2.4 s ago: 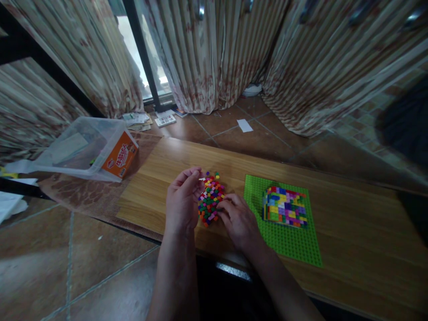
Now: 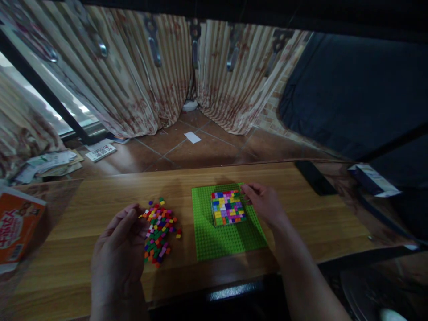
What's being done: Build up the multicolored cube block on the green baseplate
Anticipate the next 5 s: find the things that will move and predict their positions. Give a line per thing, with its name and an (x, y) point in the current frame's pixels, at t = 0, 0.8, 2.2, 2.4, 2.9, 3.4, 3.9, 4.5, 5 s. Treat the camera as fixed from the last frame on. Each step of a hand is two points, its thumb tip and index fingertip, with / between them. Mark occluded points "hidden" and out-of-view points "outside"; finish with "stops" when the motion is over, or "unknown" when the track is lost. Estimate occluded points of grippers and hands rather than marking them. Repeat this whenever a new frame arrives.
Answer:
small purple brick: hidden hidden hidden hidden hidden (169, 249) (173, 240) (223, 197) (232, 197)
left hand: (138, 211)/(135, 209) (140, 210)/(137, 209) (121, 218)/(121, 217) (121, 219)/(120, 217) (120, 218)/(119, 217) (120, 218)/(119, 218) (123, 217)/(122, 216) (131, 213)/(127, 212) (135, 211)/(132, 210)
right hand: (242, 185)/(239, 192) (236, 189)/(233, 195) (169, 256)/(163, 260) (166, 256)/(162, 260) (159, 266)/(156, 267) (171, 251)/(168, 255) (176, 244)/(171, 250) (226, 198)/(222, 197) (235, 197)/(231, 199)

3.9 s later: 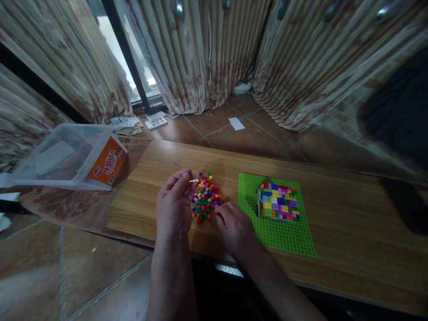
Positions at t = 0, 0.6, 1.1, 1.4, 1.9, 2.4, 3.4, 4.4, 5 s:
small purple brick: (215, 210) (284, 187) (289, 190) (286, 191) hidden hidden hidden hidden hidden
small dark green brick: hidden hidden hidden hidden hidden hidden (231, 205) (232, 197) (289, 193)
right hand: (218, 214)/(213, 217) (289, 189)/(281, 187) (294, 191)/(286, 193) (288, 191)/(285, 192) (288, 192)/(290, 186) (291, 191)/(291, 185) (236, 208)/(228, 208) (237, 197)/(230, 197) (291, 194)/(287, 195)

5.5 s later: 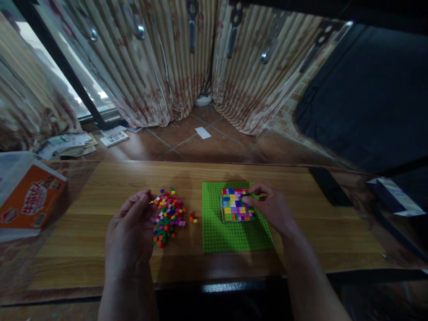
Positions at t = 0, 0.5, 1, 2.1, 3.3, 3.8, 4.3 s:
small dark green brick: (245, 194) (248, 191) (250, 187) (249, 202) (251, 191) (246, 192) hidden
right hand: (243, 196)/(248, 195) (241, 198)/(243, 190) (251, 186)/(246, 188) (250, 204)/(248, 202) (251, 191)/(251, 194) (245, 192)/(248, 194) (241, 195)/(245, 191)

